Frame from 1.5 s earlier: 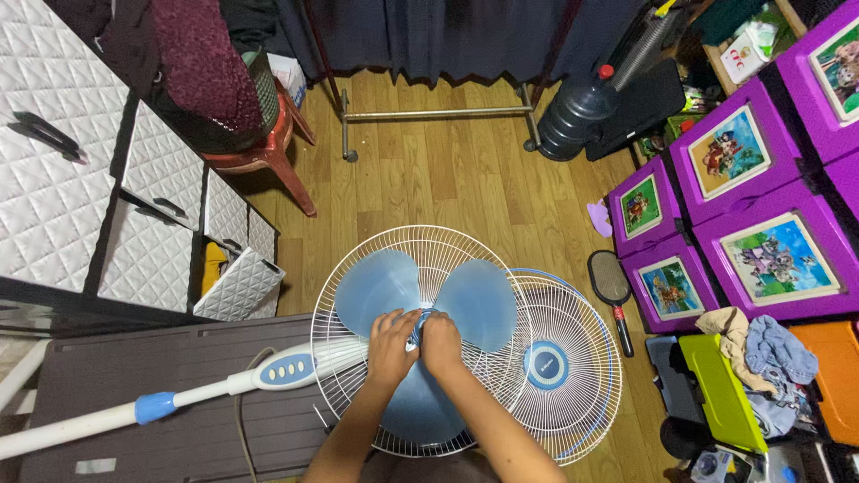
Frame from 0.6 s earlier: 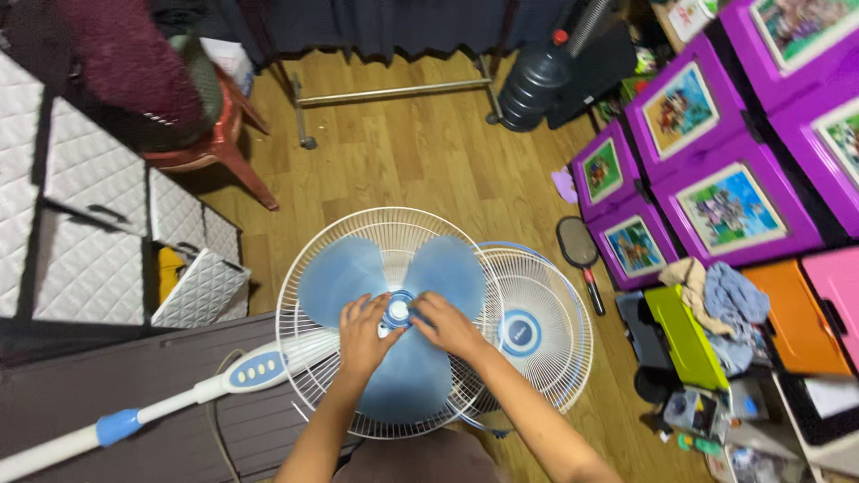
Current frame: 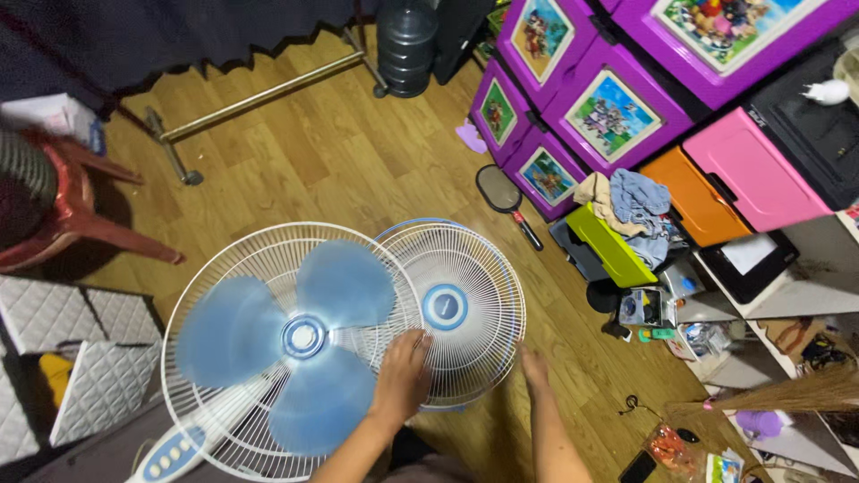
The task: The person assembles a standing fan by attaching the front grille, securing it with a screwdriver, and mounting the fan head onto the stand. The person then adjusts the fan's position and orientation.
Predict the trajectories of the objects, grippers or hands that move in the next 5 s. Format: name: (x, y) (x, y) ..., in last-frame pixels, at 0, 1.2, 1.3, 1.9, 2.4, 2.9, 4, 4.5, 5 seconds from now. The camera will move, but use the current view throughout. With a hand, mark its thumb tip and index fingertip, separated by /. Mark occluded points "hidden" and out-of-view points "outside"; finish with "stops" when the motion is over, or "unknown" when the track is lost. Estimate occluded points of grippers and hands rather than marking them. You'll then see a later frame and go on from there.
white wire fan grille with blue center badge: (444, 307) (458, 324) (465, 325) (547, 323) (542, 296) (350, 324) (310, 340) stops
left hand: (424, 369)/(428, 338) (425, 382)/(430, 354) (426, 381)/(430, 353) (446, 363)/(443, 334) (395, 306)/(383, 289) (222, 390)/(214, 386) (231, 401)/(194, 415) (240, 402)/(192, 421) (233, 393)/(193, 401)
right hand: (519, 335)/(523, 341) (548, 361)/(522, 361) (555, 360)/(528, 366) (632, 387)/(603, 376) (623, 320)/(599, 312) (478, 299)/(457, 308) (435, 312)/(436, 315) stops

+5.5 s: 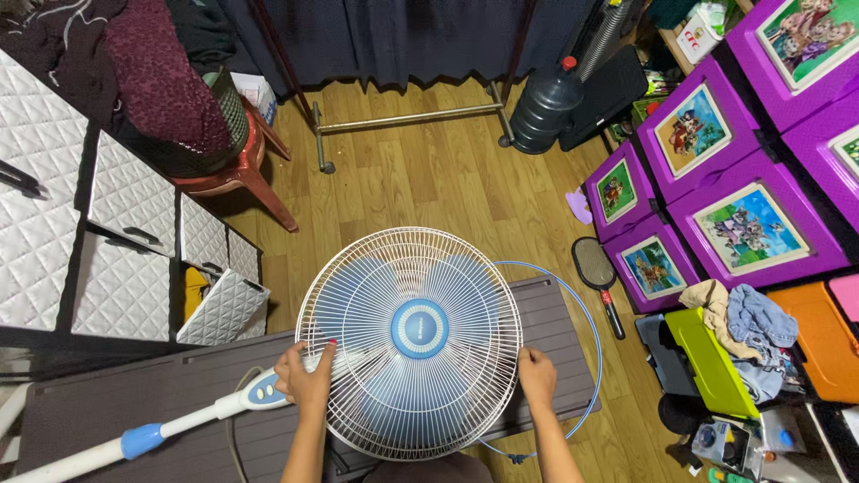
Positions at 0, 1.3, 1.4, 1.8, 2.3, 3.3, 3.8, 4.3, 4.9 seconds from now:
thin blue plastic rim ring: (507, 358) (507, 358) (507, 358) (503, 362) (515, 361) (570, 248) (422, 317) (418, 336) (414, 342)
left hand: (335, 349)/(309, 346) (333, 346)/(299, 348) (334, 347)/(301, 348) (344, 356)/(297, 352) (342, 349)/(292, 346) (299, 343)/(288, 333) (299, 333)/(285, 321) (301, 357)/(294, 344) (302, 363)/(291, 351)
right hand: (524, 349)/(525, 349) (530, 352)/(524, 351) (545, 358)/(539, 360) (555, 425)/(552, 435) (589, 429)/(577, 429) (670, 344)/(654, 343) (538, 352)/(526, 357) (531, 359)/(521, 367) (515, 359)/(520, 365)

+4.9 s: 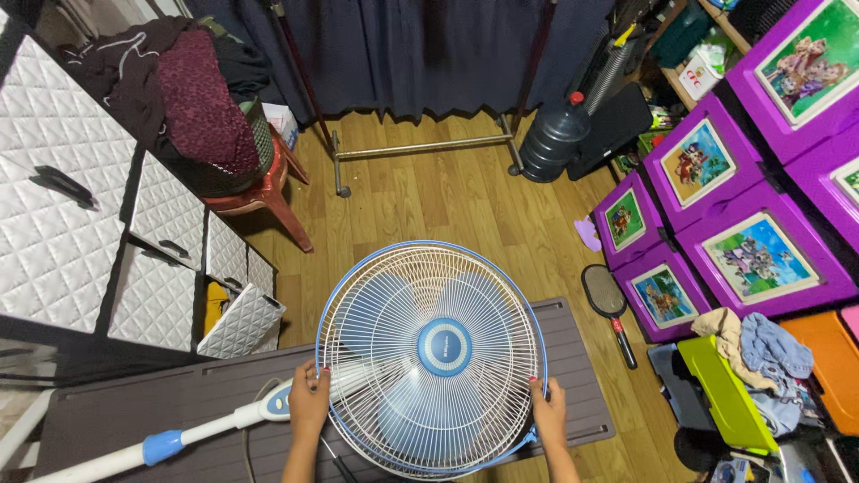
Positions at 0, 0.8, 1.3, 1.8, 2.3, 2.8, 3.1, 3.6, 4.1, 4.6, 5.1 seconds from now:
left hand: (325, 372)/(314, 360) (320, 365)/(316, 356) (318, 365)/(311, 355) (316, 360)/(313, 352) (313, 363)/(310, 355) (313, 360)/(310, 351) (317, 359)/(313, 349) (319, 355)/(316, 343) (321, 353)/(317, 342) (317, 350)/(317, 341) (317, 347)/(316, 337)
right hand: (532, 375)/(536, 381) (528, 377)/(531, 383) (527, 379)/(528, 385) (539, 378)/(538, 374) (531, 375)/(540, 361) (526, 307)/(520, 309) (528, 306)/(523, 305) (525, 309)/(525, 312) (527, 310)/(525, 314) (530, 314)/(530, 315) (532, 319)/(533, 321)

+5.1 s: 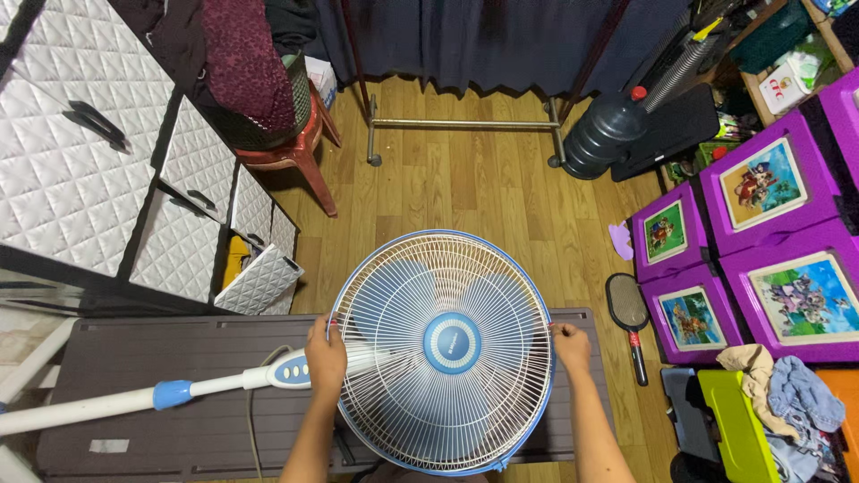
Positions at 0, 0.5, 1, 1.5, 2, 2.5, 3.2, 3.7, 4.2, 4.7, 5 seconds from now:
left hand: (332, 325)/(331, 315) (330, 329)/(330, 318) (333, 328)/(332, 317) (331, 327)/(330, 313) (331, 329)/(329, 314) (328, 326)/(327, 314) (328, 328)/(328, 314) (328, 328)/(328, 315) (331, 328)/(331, 319) (334, 299)/(331, 294) (350, 269)/(351, 263)
right hand: (554, 324)/(554, 326) (552, 324)/(552, 325) (554, 323)/(554, 323) (555, 321)/(553, 323) (554, 320)/(553, 322) (552, 320)/(552, 321) (553, 323)/(552, 324) (552, 321)/(552, 322) (553, 306)/(552, 309) (539, 281)/(533, 282) (536, 283)/(528, 282)

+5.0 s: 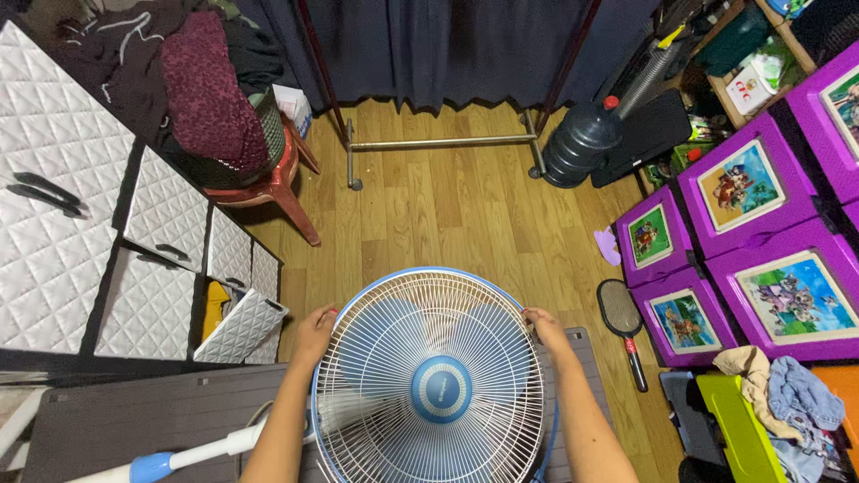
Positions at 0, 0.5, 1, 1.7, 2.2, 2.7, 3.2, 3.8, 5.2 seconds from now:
left hand: (333, 312)/(334, 305) (348, 305)/(350, 301) (348, 303)/(350, 298) (349, 303)/(351, 297) (349, 304)/(351, 302) (349, 305)/(352, 299) (349, 306)/(352, 299) (353, 305)/(353, 301) (350, 395)/(328, 396)
right hand: (525, 310)/(517, 309) (522, 305)/(517, 307) (524, 312)/(518, 314) (525, 313)/(519, 314) (526, 318)/(520, 319) (526, 317)/(521, 316) (528, 319)/(521, 320) (532, 319)/(523, 321) (520, 333)/(534, 321)

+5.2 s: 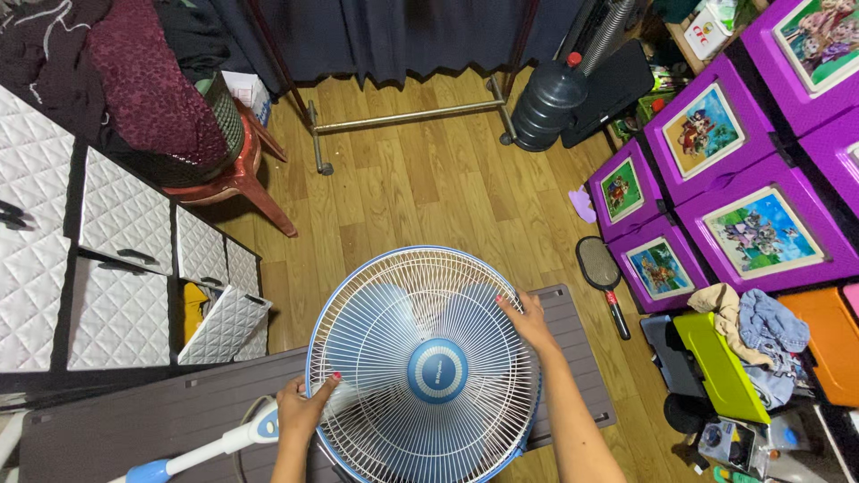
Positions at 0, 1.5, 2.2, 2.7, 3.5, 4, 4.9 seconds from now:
left hand: (336, 378)/(315, 382) (336, 384)/(308, 387) (306, 394)/(307, 394) (309, 392)/(307, 391) (310, 391)/(308, 390) (323, 388)/(309, 391) (320, 379)/(309, 381)
right hand: (498, 299)/(512, 286) (499, 298)/(509, 291) (496, 295)/(509, 290) (496, 294)/(512, 288) (477, 300)/(508, 295) (474, 309)/(513, 289) (471, 303)/(505, 290)

